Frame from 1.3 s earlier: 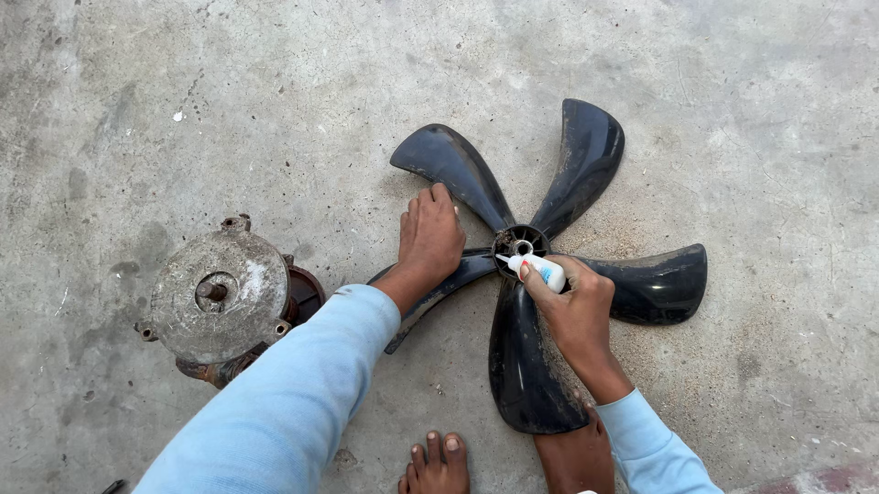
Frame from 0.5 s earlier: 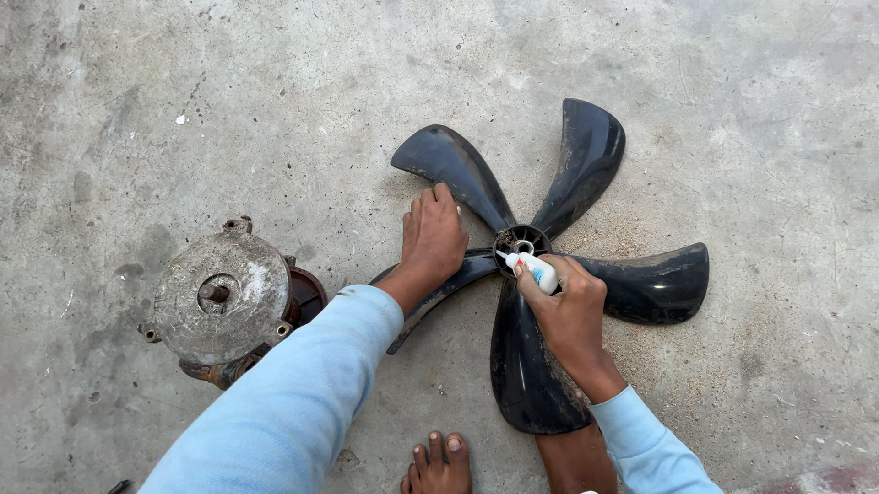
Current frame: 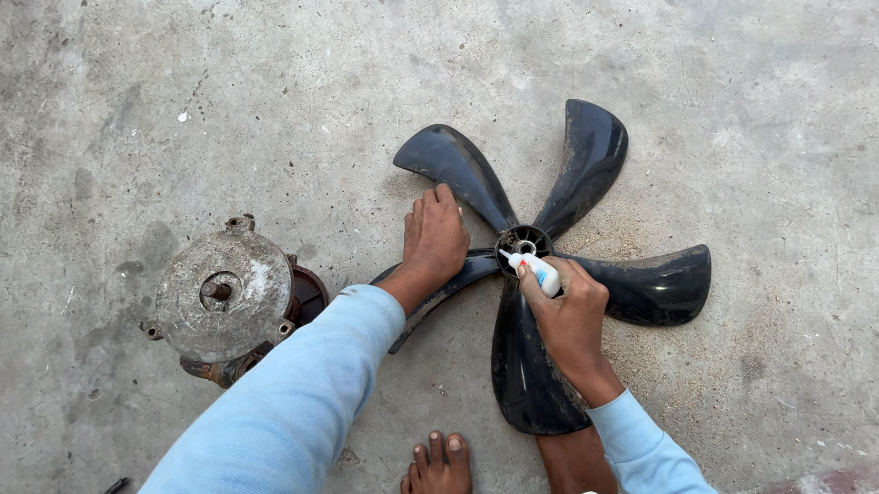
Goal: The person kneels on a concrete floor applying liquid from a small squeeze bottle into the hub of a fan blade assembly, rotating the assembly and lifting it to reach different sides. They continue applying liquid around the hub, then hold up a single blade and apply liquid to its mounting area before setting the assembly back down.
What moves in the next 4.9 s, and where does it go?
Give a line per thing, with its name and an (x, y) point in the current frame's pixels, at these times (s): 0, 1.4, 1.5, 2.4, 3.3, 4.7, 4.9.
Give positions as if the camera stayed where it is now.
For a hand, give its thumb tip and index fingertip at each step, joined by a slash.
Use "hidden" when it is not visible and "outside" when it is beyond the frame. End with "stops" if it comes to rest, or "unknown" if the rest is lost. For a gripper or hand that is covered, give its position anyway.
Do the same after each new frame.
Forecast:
small white squeeze bottle: (538, 273) (542, 282) (540, 282) (630, 310) (777, 341) stops
left hand: (457, 216)/(448, 204) (452, 216)/(443, 205) (453, 215)/(444, 203) (467, 210)/(461, 201) (490, 210)/(482, 189) (458, 201)/(452, 180) (463, 202)/(460, 179)
right hand: (524, 270)/(538, 259) (528, 279)/(541, 267) (526, 279)/(540, 270) (617, 330)/(624, 295) (689, 392)/(724, 377) (566, 377)/(558, 328) (568, 386)/(551, 352)

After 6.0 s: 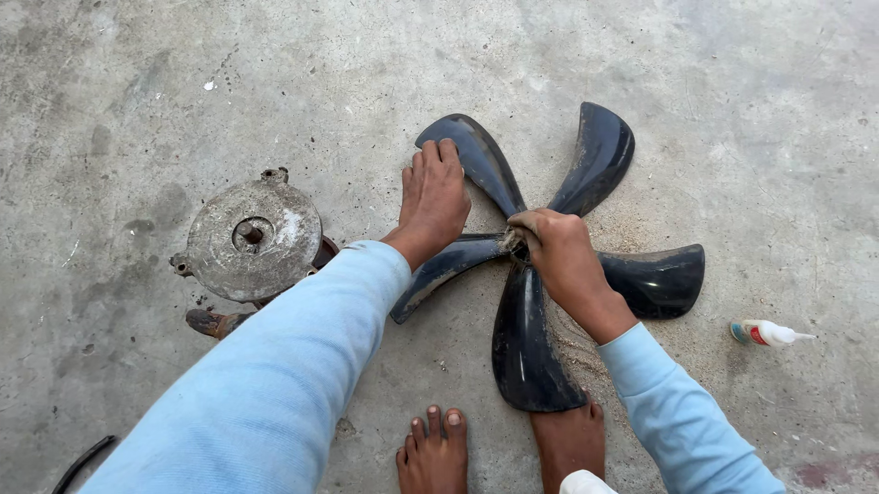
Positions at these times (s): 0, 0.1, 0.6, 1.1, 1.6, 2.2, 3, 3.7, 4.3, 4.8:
black five-blade fan assembly: (525, 243) (525, 243) (525, 243) (525, 243) (525, 243) (525, 243) (530, 225) (540, 162) (506, 56) (591, 143)
left hand: (448, 190)/(450, 154) (450, 187)/(453, 151) (459, 188)/(460, 160) (469, 191)/(466, 170) (457, 199)/(460, 169) (451, 195)/(454, 165) (481, 183)/(516, 164) (438, 149)/(455, 117) (397, 93)/(397, 43) (476, 175)/(492, 134)
right hand: (517, 228)/(511, 214) (525, 227)/(518, 209) (581, 345)/(616, 302) (591, 379)/(565, 341) (577, 323)/(567, 309) (574, 266)/(573, 241) (552, 336)/(559, 322) (707, 280)/(695, 263) (522, 285)/(520, 245) (630, 405)/(605, 371)

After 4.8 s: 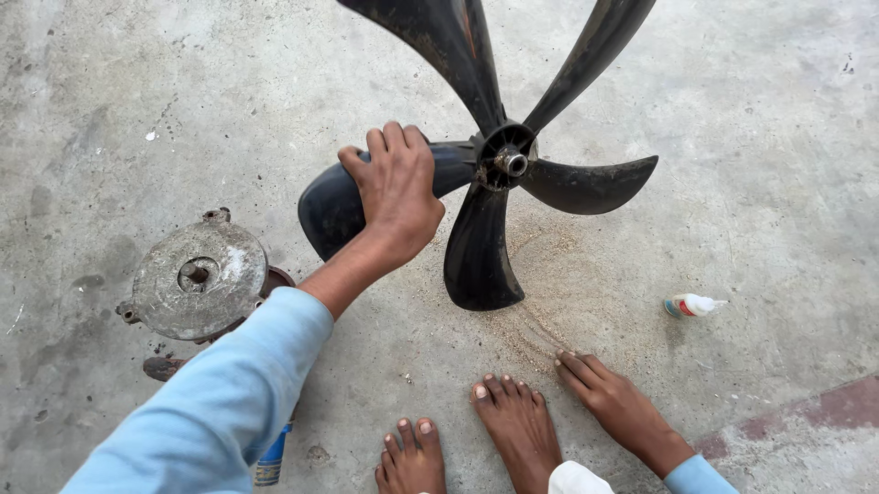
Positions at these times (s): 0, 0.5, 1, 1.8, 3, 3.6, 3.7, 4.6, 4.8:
black five-blade fan assembly: (507, 155) (479, 156) (476, 150) (472, 152) (473, 158) (468, 156) (467, 158) (478, 178) (475, 177)
left hand: (406, 194)/(415, 157) (400, 221)/(390, 180) (402, 220)/(388, 181) (382, 208)/(378, 165) (392, 218)/(382, 172) (385, 218)/(375, 172) (385, 220)/(375, 174) (400, 234)/(391, 191) (401, 237)/(389, 190)
right hand: (583, 389)/(556, 360) (515, 189)/(512, 173) (560, 244)/(574, 211) (562, 373)/(550, 357) (544, 383)/(521, 346) (590, 401)/(555, 373) (593, 404)/(564, 378) (470, 186)/(461, 171) (466, 176)/(457, 165)

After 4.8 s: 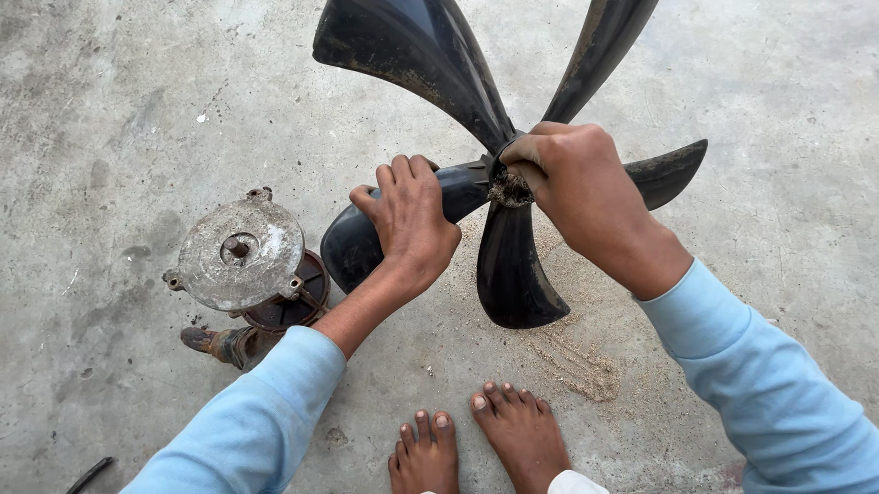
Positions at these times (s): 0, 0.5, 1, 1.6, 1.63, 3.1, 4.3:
black five-blade fan assembly: (515, 170) (515, 171) (510, 171) (492, 156) (486, 157) (504, 157) (485, 144)
left hand: (435, 226)/(427, 179) (436, 228)/(426, 182) (452, 250)/(426, 205) (449, 246)/(414, 203) (447, 246)/(410, 205) (461, 228)/(437, 195) (455, 224)/(412, 191)
right hand: (509, 166)/(501, 154) (513, 164)/(507, 149) (555, 282)/(558, 274) (617, 341)/(638, 308) (608, 354)/(636, 319) (533, 151)/(527, 143) (516, 224)/(525, 205)

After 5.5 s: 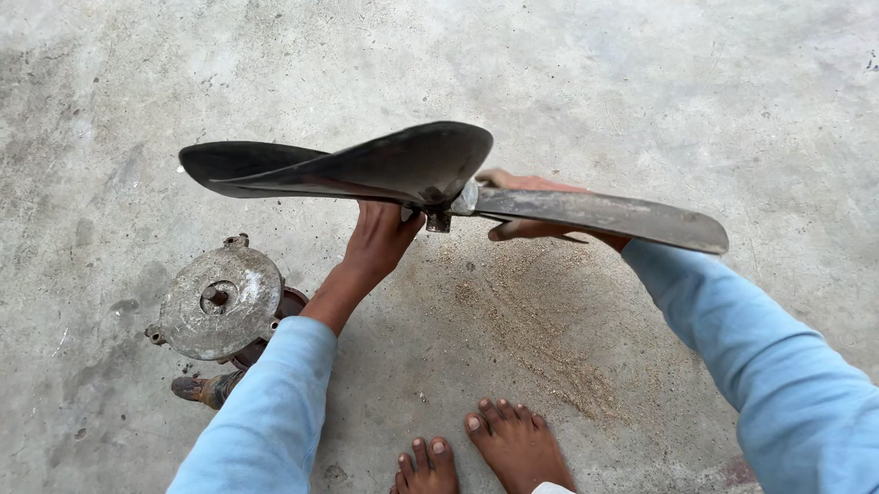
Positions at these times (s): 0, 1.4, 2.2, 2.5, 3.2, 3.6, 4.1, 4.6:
black five-blade fan assembly: (442, 200) (512, 101) (549, 38) (559, 97) (585, 115) (535, 128) (504, 150) (491, 155)
left hand: (421, 217)/(414, 189) (358, 215)/(347, 208) (377, 209)/(371, 201) (302, 171)/(373, 178) (478, 235)/(411, 123) (436, 243)/(404, 159) (422, 250)/(381, 179) (406, 247)/(365, 180)
right hand: (481, 241)/(469, 184) (576, 176)/(603, 132) (564, 159)/(531, 144) (560, 223)/(533, 205) (572, 268)/(548, 235) (549, 254)/(525, 242) (578, 223)/(547, 239) (682, 374)/(715, 380)

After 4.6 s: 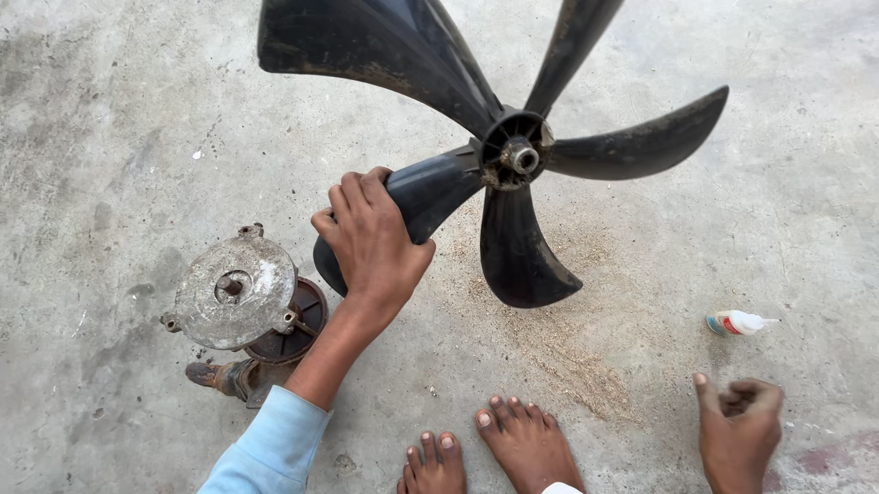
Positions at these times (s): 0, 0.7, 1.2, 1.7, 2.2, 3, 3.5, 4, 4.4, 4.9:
black five-blade fan assembly: (514, 150) (492, 138) (517, 147) (514, 117) (497, 114) (479, 181) (485, 208) stops
small white squeeze bottle: (735, 322) (739, 313) (608, 215) (593, 182) (566, 166) (589, 222) (571, 231) (536, 243) (518, 241) (516, 238)
left hand: (422, 242)/(383, 173) (418, 243)/(367, 180) (428, 230)/(397, 171) (404, 191)/(394, 124) (397, 196)/(379, 130) (434, 274)/(393, 233) (437, 291)/(398, 248) (443, 291)/(403, 253) stops
right hand: (702, 380)/(736, 387) (705, 310)/(721, 295) (593, 232)/(578, 229) (563, 195)/(561, 193) (533, 175)/(537, 170) (567, 234)/(569, 238) (555, 239)/(557, 246) (531, 253)/(534, 246) (513, 251)/(521, 238) (510, 247)/(518, 235)

